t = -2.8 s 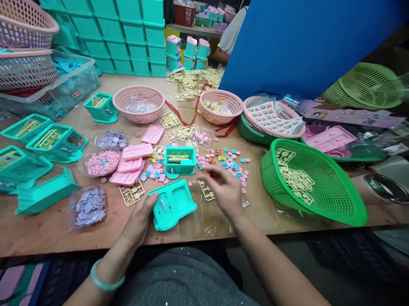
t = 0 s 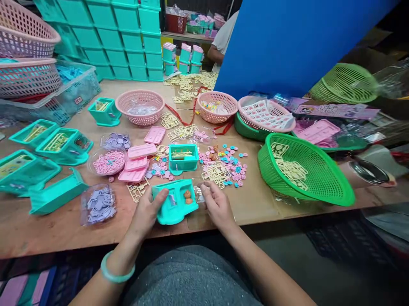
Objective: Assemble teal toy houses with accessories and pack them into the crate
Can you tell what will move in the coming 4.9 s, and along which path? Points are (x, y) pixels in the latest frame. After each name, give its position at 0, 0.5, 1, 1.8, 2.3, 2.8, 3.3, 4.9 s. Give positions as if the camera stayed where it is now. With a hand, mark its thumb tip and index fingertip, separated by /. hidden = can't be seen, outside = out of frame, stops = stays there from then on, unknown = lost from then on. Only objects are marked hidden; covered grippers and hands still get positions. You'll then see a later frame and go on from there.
teal toy house: (174, 202) (175, 202) (176, 203) (175, 202) (176, 203) (174, 205) (170, 209) (168, 209)
small brown animal figure: (188, 197) (188, 197) (188, 196) (188, 197) (190, 197) hidden hidden (179, 204)
clear plastic window piece: (200, 195) (199, 194) (199, 194) (200, 195) (199, 192) (188, 201) (182, 211) (178, 206)
left hand: (168, 188)/(167, 189) (168, 188)/(166, 190) (171, 190)/(166, 191) (168, 188)/(164, 192) (172, 191)/(167, 192) (170, 195)/(166, 193) (173, 217)/(156, 181) (168, 215)/(156, 193)
right hand: (202, 186)/(197, 189) (201, 186)/(197, 189) (202, 187)/(198, 189) (199, 186)/(199, 186) (199, 193)/(197, 183) (183, 195)/(179, 179) (180, 213)/(180, 191) (172, 210)/(175, 188)

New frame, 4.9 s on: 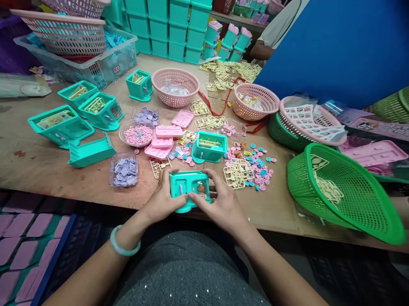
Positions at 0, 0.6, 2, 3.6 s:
teal toy house: (189, 190) (190, 191) (92, 212) (187, 176)
left hand: (188, 195)/(178, 172) (188, 203)/(182, 165) (44, 265)/(61, 179) (184, 163)/(176, 154)
right hand: (194, 191)/(199, 171) (198, 193)/(198, 178) (111, 211)/(101, 167) (233, 175)/(226, 172)

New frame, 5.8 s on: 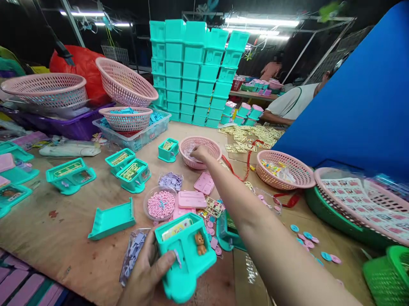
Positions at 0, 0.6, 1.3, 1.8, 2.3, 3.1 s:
teal toy house: (185, 253) (178, 293) outside outside outside outside
small brown animal figure: (201, 244) (199, 281) outside outside outside hidden
clear plastic window piece: hidden (236, 206) outside outside outside outside
left hand: (174, 246)/(170, 221) (164, 293)/(163, 252) outside/(197, 293) outside/(197, 295) outside/(199, 292) outside/(202, 279)
right hand: (189, 156)/(191, 154) (235, 206)/(227, 199) outside outside outside outside/(223, 273)

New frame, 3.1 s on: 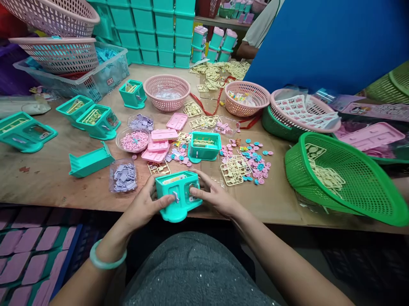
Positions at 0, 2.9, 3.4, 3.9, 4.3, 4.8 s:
teal toy house: (178, 195) hidden hidden (29, 125) stops
teal toy house: (204, 146) (204, 146) (204, 146) (205, 146) (200, 175) (202, 177)
right hand: (189, 189)/(185, 170) outside (353, 108)/(364, 113) (334, 78)/(342, 93) (244, 157)/(244, 162) (243, 143)/(233, 140)

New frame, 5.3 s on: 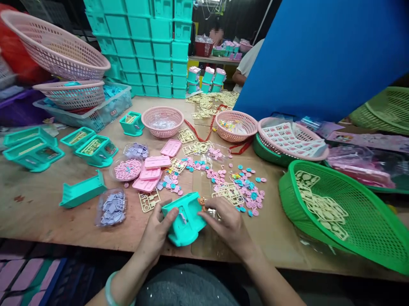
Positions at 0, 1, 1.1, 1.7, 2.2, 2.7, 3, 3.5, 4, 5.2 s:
teal toy house: (184, 218) (129, 204) (126, 203) (144, 220) (149, 222) (150, 222) (153, 222) (156, 219) (157, 219) (156, 224)
small brown animal figure: (203, 202) (151, 200) (149, 200) (162, 212) (163, 215) (166, 214) (169, 207) (172, 208) (173, 208) (174, 216)
clear plastic window piece: hidden hidden hidden (172, 139) (192, 202) (180, 208) (170, 208) (186, 211) (187, 212) (173, 218)
left hand: (176, 206)/(173, 201) (116, 196)/(127, 191) (113, 197)/(124, 191) (134, 206)/(140, 202) (138, 209)/(143, 203) (142, 210)/(144, 203) (151, 208)/(149, 201) (153, 205)/(150, 200) (155, 207)/(150, 201) (153, 212)/(150, 202)
right hand: (202, 212)/(203, 209) (160, 130)/(158, 127) (160, 129)/(159, 126) (171, 134)/(171, 134) (194, 201)/(195, 199) (181, 203)/(184, 198) (177, 208)/(177, 210) (187, 205)/(192, 211) (187, 208)/(190, 213) (168, 213)/(165, 197)

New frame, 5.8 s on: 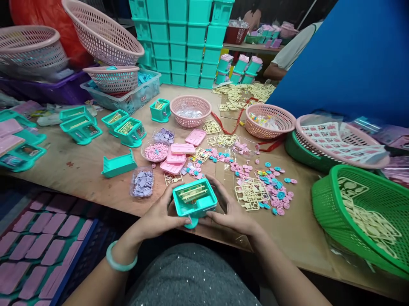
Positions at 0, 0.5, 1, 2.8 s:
teal toy house: (194, 201) (184, 198) (40, 160) (58, 131)
left hand: (192, 219)/(187, 182) (177, 211)/(172, 176) (59, 163)/(33, 157) (13, 158)/outside
right hand: (206, 214)/(205, 176) (213, 203)/(214, 176) (137, 165)/(127, 153) (111, 131)/(93, 120)

